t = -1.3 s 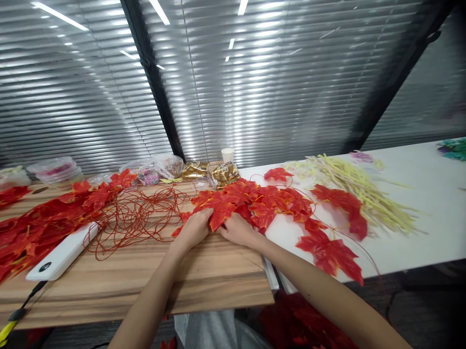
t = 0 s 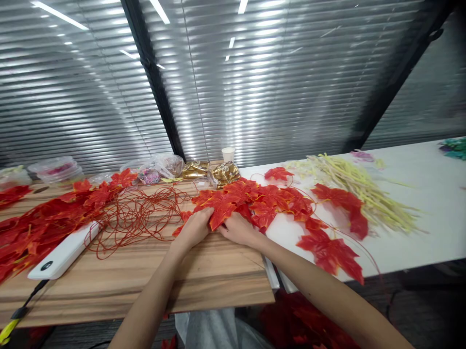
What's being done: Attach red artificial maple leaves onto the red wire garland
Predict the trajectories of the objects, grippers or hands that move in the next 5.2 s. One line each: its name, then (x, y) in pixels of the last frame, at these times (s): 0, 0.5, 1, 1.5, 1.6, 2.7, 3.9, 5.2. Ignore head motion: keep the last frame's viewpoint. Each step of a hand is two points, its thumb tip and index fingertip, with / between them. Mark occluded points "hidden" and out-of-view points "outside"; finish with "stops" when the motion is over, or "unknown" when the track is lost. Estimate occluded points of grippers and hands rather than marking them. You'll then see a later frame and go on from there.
left hand: (212, 221)/(217, 222) (213, 221)/(217, 222) (212, 222)/(218, 220) (214, 221)/(218, 220) (213, 221)/(217, 222) (207, 210)/(210, 214) (209, 212)/(212, 217) (213, 214)/(214, 219)

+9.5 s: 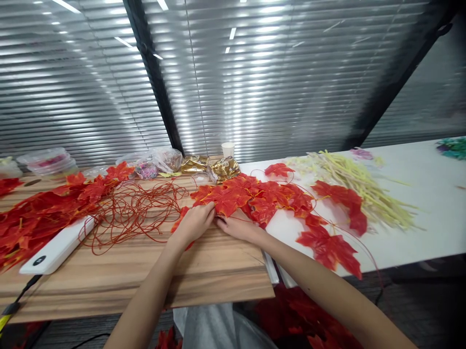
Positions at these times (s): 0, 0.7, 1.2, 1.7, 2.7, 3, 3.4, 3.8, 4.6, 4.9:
red artificial maple leaf sprig: (229, 199) (229, 198) (229, 198) (228, 198) (210, 188) (205, 184) (201, 185) (195, 187) stops
left hand: (214, 211)/(216, 215) (214, 211)/(216, 215) (214, 211)/(216, 215) (214, 211)/(216, 215) (207, 196)/(207, 208) (211, 196)/(207, 204) (214, 199)/(214, 201) (215, 203)/(214, 205) stops
right hand: (217, 218)/(217, 216) (217, 218)/(217, 216) (217, 219)/(216, 217) (218, 219)/(216, 216) (217, 211)/(217, 214) (218, 208)/(217, 208) (221, 204)/(219, 207) stops

